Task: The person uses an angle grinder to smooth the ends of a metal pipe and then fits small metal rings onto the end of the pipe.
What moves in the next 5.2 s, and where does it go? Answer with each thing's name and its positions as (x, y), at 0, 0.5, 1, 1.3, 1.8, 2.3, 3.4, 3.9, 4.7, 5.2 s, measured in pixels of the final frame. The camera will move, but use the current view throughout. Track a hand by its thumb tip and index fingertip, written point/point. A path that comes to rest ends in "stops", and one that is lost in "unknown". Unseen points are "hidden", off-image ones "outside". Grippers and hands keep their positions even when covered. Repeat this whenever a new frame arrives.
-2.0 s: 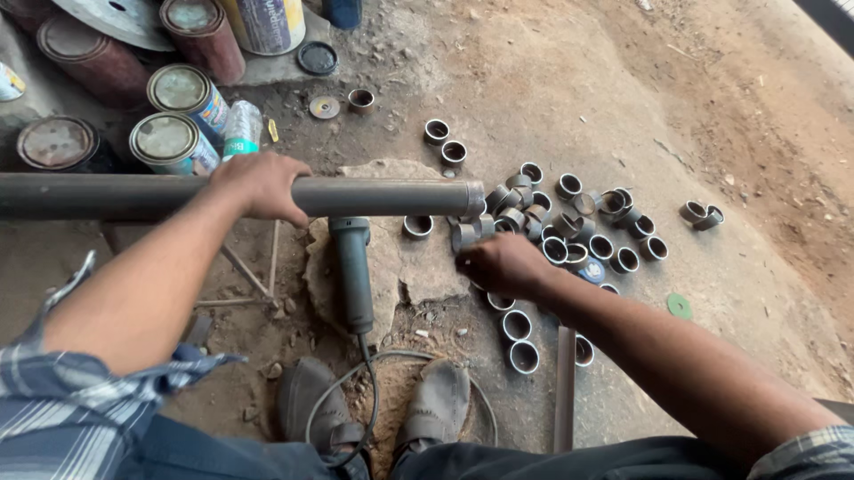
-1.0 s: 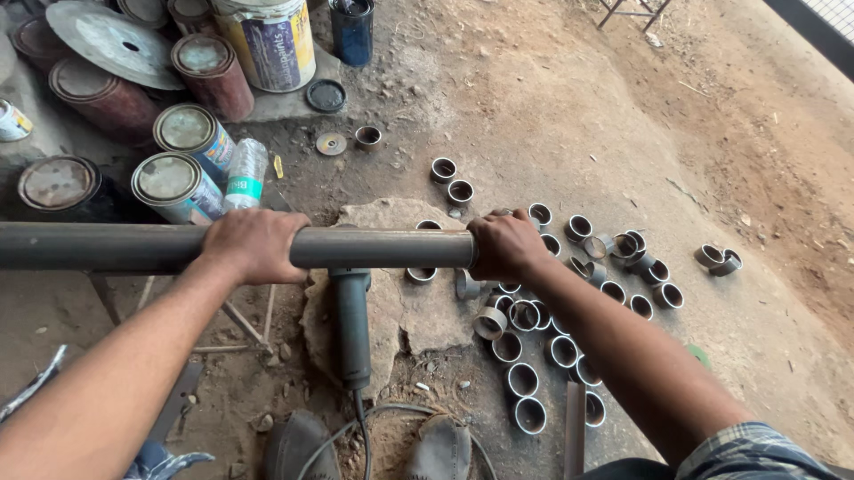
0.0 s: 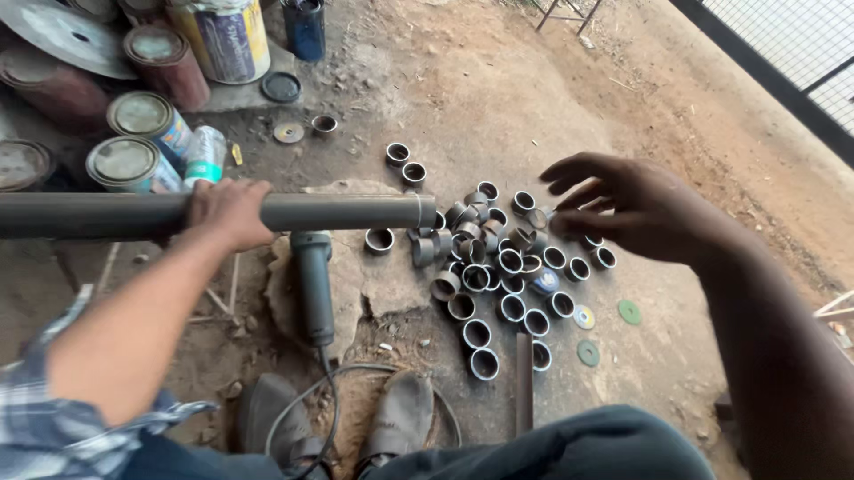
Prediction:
long metal pipe: (220, 213) (183, 221) (183, 221) (183, 221) (183, 221) (183, 221) (183, 221) (183, 221) (183, 221) (161, 223)
corded angle grinder: (314, 277) (326, 286) (322, 276) (324, 274) (319, 270) (395, 304) (484, 288) (499, 297) (536, 329) (475, 299)
left hand: (269, 234)/(267, 188) (329, 296)/(310, 236) (346, 310)/(300, 276) (350, 310)/(300, 277) (339, 304)/(324, 302) (395, 351)/(381, 336) (485, 384)/(480, 330) (503, 400)/(481, 334) (514, 433)/(494, 366) (348, 271)/(366, 232)
right hand: (567, 215)/(555, 178) (452, 357)/(436, 308) (444, 343)/(437, 301) (435, 336)/(428, 292) (433, 321)/(425, 279) (496, 292)/(508, 277) (524, 249)/(475, 250) (541, 264)/(487, 273) (512, 322)/(519, 316) (458, 288)/(470, 284)

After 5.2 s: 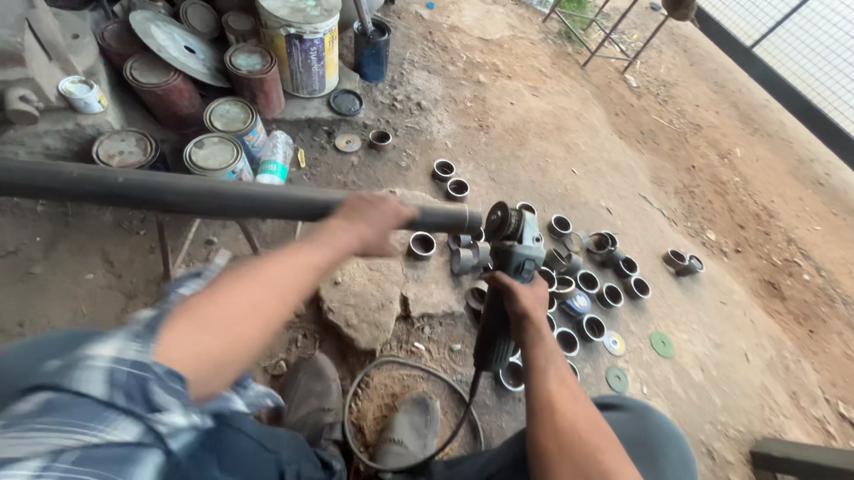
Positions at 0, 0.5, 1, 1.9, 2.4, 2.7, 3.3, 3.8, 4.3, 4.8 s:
long metal pipe: (240, 200) (254, 190) (257, 194) (252, 197) stops
corded angle grinder: (506, 284) (501, 273) (495, 269) (494, 269) (491, 271) stops
left hand: (393, 253)/(409, 220) (318, 191)/(338, 179) (318, 209)/(332, 198) stops
right hand: (490, 274)/(500, 272) (481, 271)/(494, 266) (477, 268)/(489, 266) (474, 268)/(489, 266) stops

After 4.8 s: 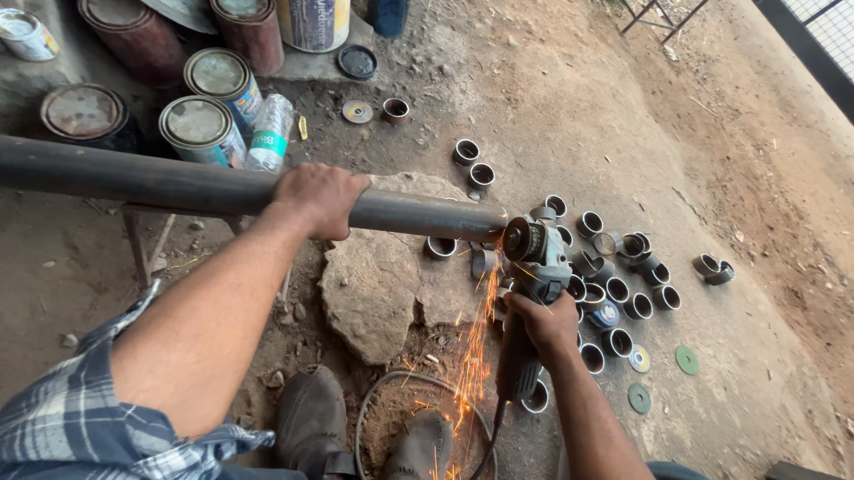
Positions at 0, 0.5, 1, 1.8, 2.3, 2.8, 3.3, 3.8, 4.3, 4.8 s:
corded angle grinder: (531, 301) (531, 301) (532, 299) (534, 296) (533, 290) (532, 293) (552, 279) (590, 276) (548, 292) (543, 290)
left hand: (335, 212)/(356, 194) (337, 211)/(356, 194) (337, 212)/(356, 192) (337, 209)/(358, 188) (335, 205)/(353, 190) (338, 208)/(357, 187) (335, 228)/(353, 200) (337, 191)/(358, 172) (339, 183)/(350, 173) (334, 188)/(345, 181)
right hand: (510, 299)/(528, 295) (512, 298)/(526, 297) (512, 297)/(527, 292) (513, 295)/(530, 293) (517, 287)/(527, 281) (512, 293)/(529, 290) (539, 271)/(543, 262) (572, 265)/(581, 258) (527, 284)/(532, 284) (521, 283)/(532, 281)

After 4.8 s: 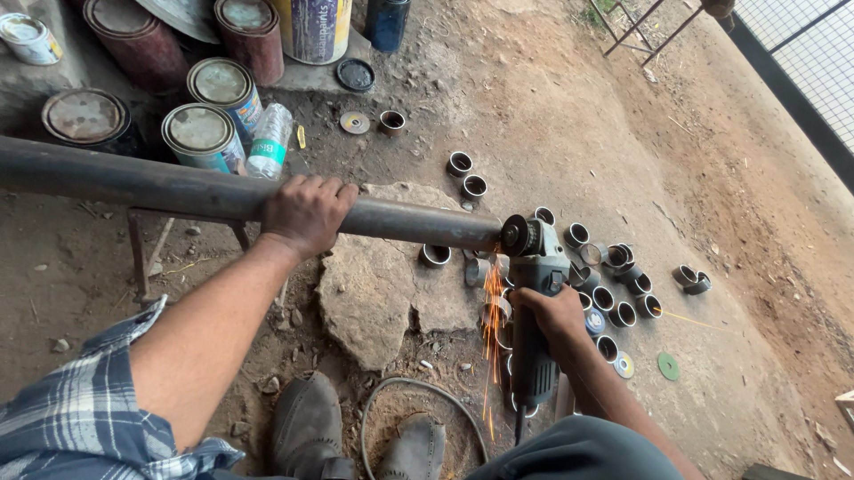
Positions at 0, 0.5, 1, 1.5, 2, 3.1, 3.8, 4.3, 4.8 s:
long metal pipe: (254, 200) (239, 197) (237, 197) (235, 200) (236, 201) (236, 200) (254, 201) (258, 200) (250, 198)
left hand: (332, 201)/(343, 194) (336, 196)/(343, 194) (327, 209)/(340, 197) (325, 223)/(340, 204) (325, 223)/(339, 203) (325, 221)/(338, 202) (327, 237)/(337, 211) (337, 209)/(350, 199) (335, 211)/(348, 199)

